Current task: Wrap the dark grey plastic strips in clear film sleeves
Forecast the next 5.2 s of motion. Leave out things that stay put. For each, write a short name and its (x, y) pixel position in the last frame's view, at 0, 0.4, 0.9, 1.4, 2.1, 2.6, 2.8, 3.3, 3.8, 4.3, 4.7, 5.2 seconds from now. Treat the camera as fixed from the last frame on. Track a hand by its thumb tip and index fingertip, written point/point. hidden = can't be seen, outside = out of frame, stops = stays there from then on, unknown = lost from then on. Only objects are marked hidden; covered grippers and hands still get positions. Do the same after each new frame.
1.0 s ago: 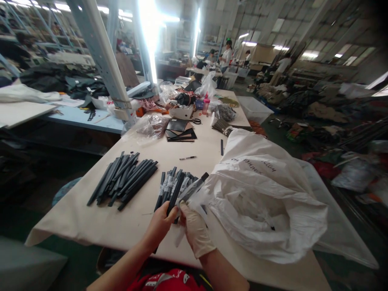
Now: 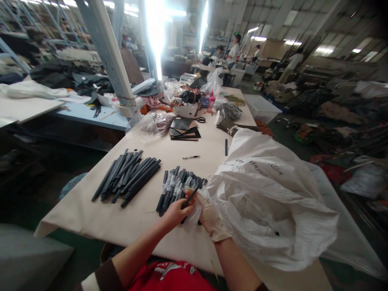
dark grey plastic strip: (189, 200) (185, 194) (183, 188) (184, 211) (196, 204) (190, 196) (186, 191) hidden hidden hidden hidden hidden
clear film sleeve: (195, 209) (194, 211) (187, 207) (210, 193) (199, 203) (191, 194) (186, 190) hidden hidden hidden hidden hidden
bunch of clear film sleeves: (194, 218) (197, 221) (197, 212) (201, 223) (201, 226) (209, 221) (205, 215) (202, 197) (195, 191) (184, 192) (185, 194) (191, 197)
left hand: (191, 205)/(190, 209) (190, 202)/(188, 208) (188, 198)/(185, 203) (180, 223)/(180, 233) (183, 216)/(181, 219) (187, 203)/(187, 212) (184, 197)/(184, 202) (190, 201)/(189, 205) (179, 196)/(179, 201) (168, 193)/(166, 198) (165, 192)/(166, 196) (141, 179)/(143, 179)
right hand: (197, 192)/(191, 190) (198, 204)/(189, 199) (192, 206)/(187, 210) (208, 190)/(206, 197) (203, 207)/(200, 215) (210, 194)/(205, 196) (210, 192)/(206, 190) (197, 196)/(191, 195) (185, 193)/(187, 205) (173, 192)/(170, 194) (171, 191)/(172, 200) (191, 188)/(188, 195)

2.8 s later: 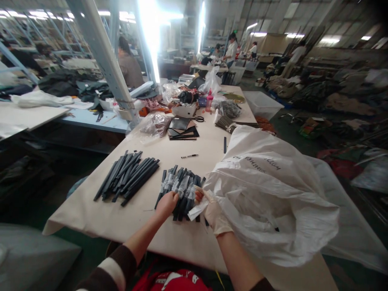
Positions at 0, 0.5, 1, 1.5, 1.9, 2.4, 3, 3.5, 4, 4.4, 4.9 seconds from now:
dark grey plastic strip: hidden hidden hidden hidden hidden hidden (172, 194) (180, 205) (179, 211) (175, 213) (186, 199)
dark grey plastic strip: hidden hidden hidden hidden hidden hidden (150, 192) (160, 193) (163, 194) (158, 195) (180, 195)
dark grey plastic strip: hidden hidden hidden hidden hidden hidden (149, 185) (161, 188) (164, 190) (159, 190) (179, 194)
bunch of clear film sleeves: (198, 210) (194, 192) (188, 187) (177, 188) (178, 191) (185, 194) (197, 198) (212, 198) (210, 200) (207, 200) (191, 208)
left hand: (179, 194)/(179, 198) (182, 196)/(182, 201) (172, 193)/(172, 197) (161, 190)/(160, 195) (159, 189)/(161, 193) (139, 178)/(141, 178) (157, 202)/(155, 206) (164, 211)/(161, 212) (162, 215)/(159, 215) (157, 216)/(155, 217) (174, 209)/(173, 207)
right hand: (202, 188)/(200, 186) (188, 192)/(183, 191) (178, 189)/(180, 201) (166, 188)/(164, 191) (164, 188)/(166, 196) (184, 185)/(182, 192) (195, 178)/(194, 185) (212, 186)/(209, 194) (209, 191)/(202, 200) (205, 195)/(199, 204) (182, 205)/(184, 215)

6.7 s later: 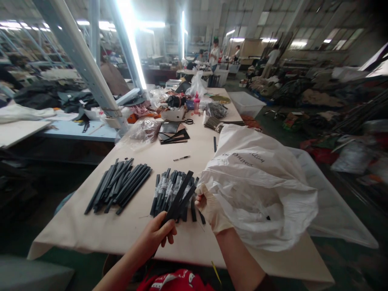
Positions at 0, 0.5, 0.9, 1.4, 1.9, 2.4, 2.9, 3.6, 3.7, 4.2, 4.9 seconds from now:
dark grey plastic strip: (180, 208) (176, 207) (181, 204) (180, 190) hidden hidden hidden hidden hidden hidden hidden
dark grey plastic strip: (177, 200) (166, 202) (171, 200) (177, 190) (186, 186) (208, 191) (192, 174) (175, 168) (176, 167) (187, 200) (195, 190)
bunch of clear film sleeves: (202, 187) (187, 196) (182, 204) (181, 190) hidden hidden hidden hidden hidden hidden hidden
clear film sleeve: hidden hidden hidden hidden hidden (226, 221) (196, 214) (167, 214) (168, 213) (207, 179) (199, 188)
left hand: (176, 223)/(171, 230) (170, 215)/(165, 218) (171, 214)/(167, 220) (176, 196)/(174, 201) (185, 196)/(182, 200) (219, 199)/(214, 204) (191, 190)/(189, 194) (173, 183)/(173, 187) (175, 182)/(175, 185) (178, 214)/(177, 228) (182, 202)/(181, 204)
right hand: (202, 185)/(202, 191) (176, 199)/(175, 208) (191, 188)/(181, 191) (230, 194)/(225, 195) (249, 198)/(247, 196) (220, 208)/(219, 214) (198, 213)/(199, 216) (159, 233)/(159, 236) (160, 231)/(161, 235) (209, 178)/(207, 185) (190, 198)/(186, 206)

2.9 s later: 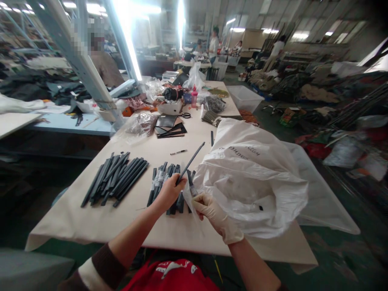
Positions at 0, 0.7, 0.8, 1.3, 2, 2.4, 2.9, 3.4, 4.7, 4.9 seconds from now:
dark grey plastic strip: (188, 166) (171, 160) (171, 159) (182, 191) (191, 181) (188, 188) (164, 173) hidden hidden hidden
clear film sleeve: (191, 204) (162, 204) (163, 203) (202, 171) (194, 179) (184, 191) (165, 173) hidden hidden hidden
clear film sleeve: hidden hidden hidden hidden hidden hidden hidden hidden (202, 199) (190, 196)
left hand: (186, 181)/(185, 185) (169, 175)/(169, 178) (170, 173)/(170, 177) (173, 204)/(172, 217) (177, 193)/(177, 195) (175, 198)/(173, 207) (162, 183)/(164, 178) (173, 179)/(171, 176) (197, 201)/(193, 207) (180, 197)/(178, 206)
right hand: (192, 203)/(193, 206) (154, 222)/(154, 224) (155, 220)/(156, 224) (204, 170)/(203, 177) (186, 189)/(182, 197) (185, 182)/(173, 184) (215, 182)/(209, 183) (234, 181)/(238, 183) (209, 183)/(200, 184) (202, 185)/(186, 186)

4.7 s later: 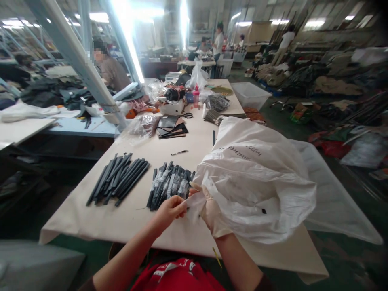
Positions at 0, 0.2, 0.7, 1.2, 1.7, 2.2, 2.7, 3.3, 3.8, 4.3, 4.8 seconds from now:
dark grey plastic strip: hidden hidden hidden (131, 180) (160, 197) (179, 188) (176, 188) (158, 189) hidden hidden hidden
dark grey plastic strip: hidden hidden hidden hidden (148, 191) (165, 194) (162, 195) (156, 182) (162, 195) (172, 207) (170, 208)
clear film sleeve: (195, 201) (182, 198) (169, 200) (173, 192) (182, 179) (187, 182) (175, 190) (158, 188) hidden hidden hidden
clear film sleeve: hidden hidden hidden hidden (179, 205) (173, 204) (167, 204) (175, 197) (183, 193) (190, 183) (187, 183)
left hand: (189, 204)/(185, 209) (172, 200)/(170, 208) (139, 191)/(142, 193) (134, 186)/(134, 186) (148, 209)/(144, 210) (165, 201)/(167, 200) (161, 201)/(157, 208) (160, 190)/(161, 195) (160, 204)/(161, 214) (169, 215)/(172, 226) (167, 217)/(170, 227)
right hand: (203, 186)/(195, 186) (194, 187)/(180, 188) (169, 190)/(171, 199) (173, 185)/(175, 194) (179, 177)/(181, 185) (169, 193)/(169, 202) (168, 188)/(166, 196) (181, 179)/(177, 175) (183, 183)/(185, 191) (193, 176)/(194, 190) (187, 177)/(186, 188)

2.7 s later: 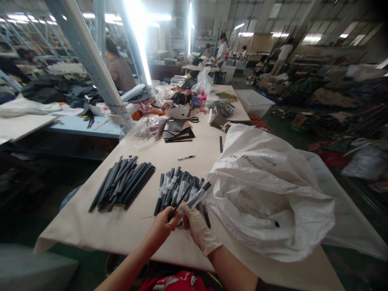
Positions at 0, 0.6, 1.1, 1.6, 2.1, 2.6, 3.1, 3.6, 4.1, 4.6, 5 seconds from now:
dark grey plastic strip: (195, 199) (173, 198) hidden hidden hidden hidden hidden hidden hidden hidden hidden
dark grey plastic strip: (178, 205) (170, 190) (183, 207) (195, 222) (192, 223) (185, 220) (185, 213) (182, 210) (184, 201) hidden hidden
clear film sleeve: (193, 200) (173, 197) hidden hidden hidden hidden hidden hidden hidden hidden hidden
clear film sleeve: (187, 217) (193, 208) (205, 206) (213, 195) (209, 195) (204, 195) (194, 206) (182, 211) (182, 204) hidden hidden
left hand: (178, 213)/(173, 220) (175, 199)/(175, 205) (182, 218)/(182, 229) (193, 231)/(194, 243) (191, 233)/(192, 244) (181, 229)/(181, 242) (180, 223)/(181, 230) (173, 216)/(170, 226) (174, 207)/(174, 217) unknown
right hand: (187, 199)/(184, 208) (199, 188)/(195, 184) (206, 194)/(207, 204) (216, 188)/(216, 203) (209, 188)/(207, 199) (202, 192)/(200, 202) (183, 206)/(182, 214) (190, 196)/(178, 195) (188, 203)/(179, 201) (262, 200)/(256, 198) (248, 204)/(250, 194)

